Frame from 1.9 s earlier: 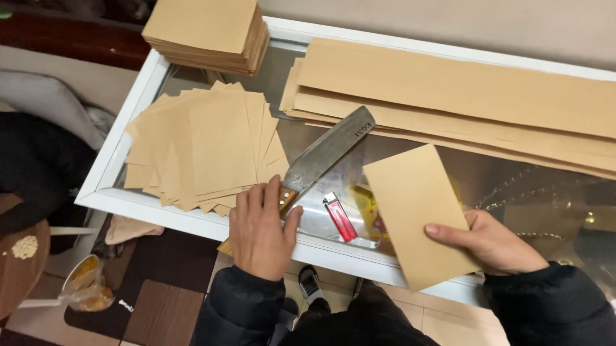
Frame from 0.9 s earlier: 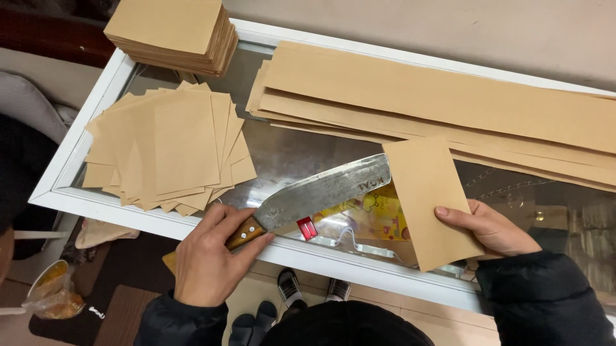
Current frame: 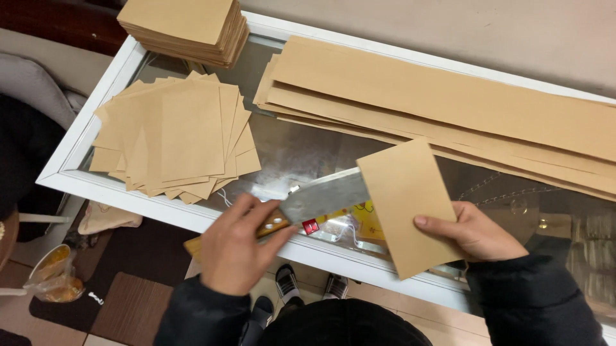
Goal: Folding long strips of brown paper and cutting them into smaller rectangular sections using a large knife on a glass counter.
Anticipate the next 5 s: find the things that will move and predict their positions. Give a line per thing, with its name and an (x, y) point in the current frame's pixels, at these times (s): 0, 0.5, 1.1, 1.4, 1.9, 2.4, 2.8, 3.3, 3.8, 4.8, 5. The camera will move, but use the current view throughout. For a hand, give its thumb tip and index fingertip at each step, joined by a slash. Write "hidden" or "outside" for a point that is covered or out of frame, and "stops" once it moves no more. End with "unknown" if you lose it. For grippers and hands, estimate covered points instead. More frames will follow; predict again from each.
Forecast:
large knife with wooden handle: (300, 206) (325, 199) (322, 198) (323, 200) (323, 200) (323, 196) (324, 195) (306, 205) (323, 209) (325, 209) (311, 212)
small folded brown paper: (409, 208) (387, 213) (384, 219) (387, 220) (387, 224) (391, 220) (393, 219) (409, 220) (391, 228) (395, 231) (403, 230)
left hand: (298, 230)/(280, 203) (322, 220)/(304, 196) (320, 218)/(303, 192) (322, 220)/(303, 196) (321, 219)/(302, 196) (320, 218)/(302, 192) (321, 217)/(303, 191) (303, 228)/(285, 199) (320, 228)/(302, 202) (324, 229)/(305, 203) (308, 236)/(290, 205)
right hand: (418, 223)/(409, 225) (403, 234)/(386, 227) (389, 220)/(379, 226) (391, 221)/(388, 232) (393, 225)/(381, 227) (396, 220)/(389, 226) (398, 218)/(392, 226) (414, 220)/(410, 232) (394, 228)/(387, 237) (399, 232)/(389, 238) (408, 231)/(401, 240)

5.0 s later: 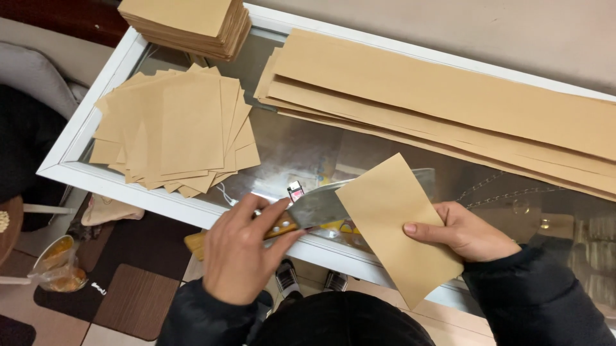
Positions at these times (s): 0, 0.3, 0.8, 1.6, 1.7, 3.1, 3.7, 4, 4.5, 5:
large knife with wooden handle: (308, 209) (293, 212) (322, 207) (314, 205) (312, 205) (271, 173) (250, 165) (250, 165) (237, 166) (226, 172)
small folded brown paper: (400, 229) (409, 228) (390, 235) (387, 240) (386, 240) (366, 215) (243, 161) (167, 136) stops
left hand: (304, 233)/(286, 201) (288, 236)/(271, 203) (320, 228)/(301, 198) (312, 225)/(297, 194) (311, 226)/(295, 193) (276, 197)/(249, 166) (213, 186)/(178, 140) (124, 145)/(71, 113) (219, 191)/(210, 167) (218, 205)/(214, 177)
right hand: (405, 230)/(398, 239) (414, 229)/(405, 238) (396, 234)/(387, 239) (393, 240)/(383, 241) (394, 241)/(384, 244) (373, 222)/(362, 218) (318, 203)/(305, 180) (327, 200)/(315, 183) (346, 199)/(338, 187) (416, 132)/(419, 119)

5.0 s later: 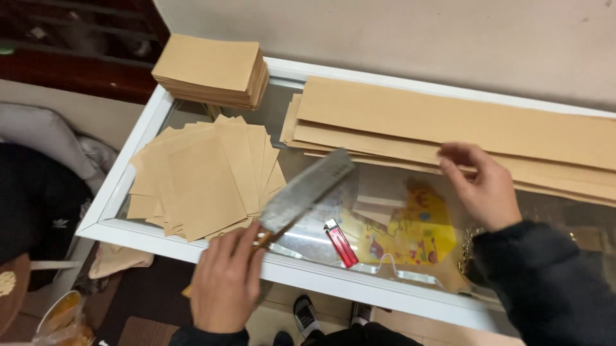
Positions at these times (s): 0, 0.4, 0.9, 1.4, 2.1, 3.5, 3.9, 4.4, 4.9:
large knife with wooden handle: (274, 219) (271, 205) (282, 216) stops
long brown paper strip: (472, 125) (472, 127) (469, 124) (491, 135) (393, 230) (450, 250) (446, 246) (444, 245) (448, 250)
left hand: (262, 251)/(256, 223) (268, 238)/(255, 214) (369, 248)/(362, 230) (393, 232)/(386, 208) (300, 208)/(283, 220) (470, 276)/(466, 241) (459, 269)/(455, 231) (460, 267)/(474, 229) (538, 302)/(526, 256)
right hand: (442, 163)/(442, 151) (434, 138)/(442, 138) (441, 134)/(450, 138) (435, 159)/(454, 161) (559, 237)/(572, 233) (569, 283)/(592, 250) (574, 279)/(595, 262) (592, 275)/(575, 276) (576, 273)/(561, 281)

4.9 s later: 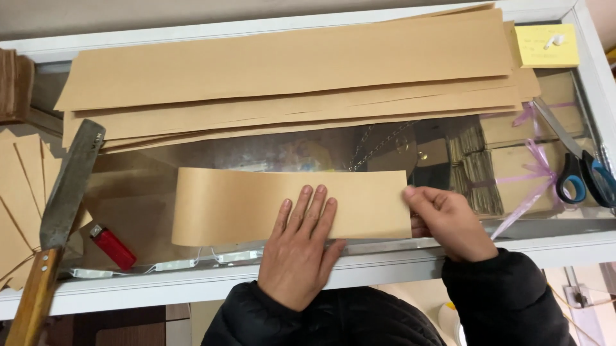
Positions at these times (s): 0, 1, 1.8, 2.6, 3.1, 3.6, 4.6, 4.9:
long brown paper strip: (291, 205) (292, 205) (293, 206) (342, 201) (350, 203) (349, 203) (324, 204) (325, 204)
red lighter: (113, 247) (113, 247) (113, 247) (113, 247) (113, 247) (113, 247) (113, 247) (122, 235)
left hand: (346, 242)/(334, 198) (348, 236)/(342, 196) (348, 236)/(342, 197) (267, 229)/(254, 189) (240, 240)/(240, 203) (233, 244)/(236, 206) (167, 240)/(156, 218) (141, 241)/(92, 217)
right hand: (406, 193)/(400, 203) (401, 201)/(408, 216) (402, 202)/(407, 216) (444, 190)/(451, 204) (450, 184)/(463, 203) (454, 184)/(463, 200) (241, 231)/(238, 207) (237, 239)/(236, 211)

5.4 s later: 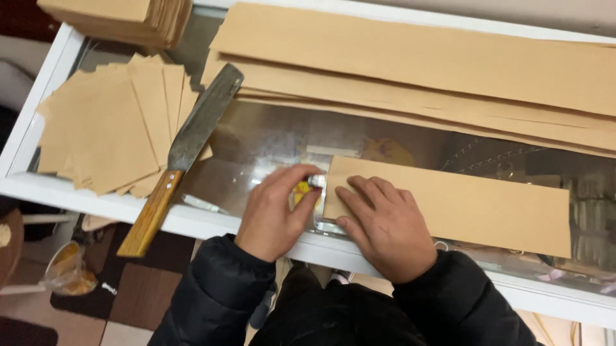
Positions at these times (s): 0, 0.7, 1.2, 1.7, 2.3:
red lighter: (313, 183) (332, 154) (332, 154) (325, 208) (278, 192)
left hand: (318, 196)/(324, 173) (331, 162)/(333, 151) (332, 163)/(334, 156) (317, 214)/(325, 204) (278, 195)/(268, 164)
right hand: (338, 219)/(337, 191) (333, 215)/(340, 188) (335, 212)/(341, 185) (342, 210)/(339, 186) (393, 206)/(415, 159)

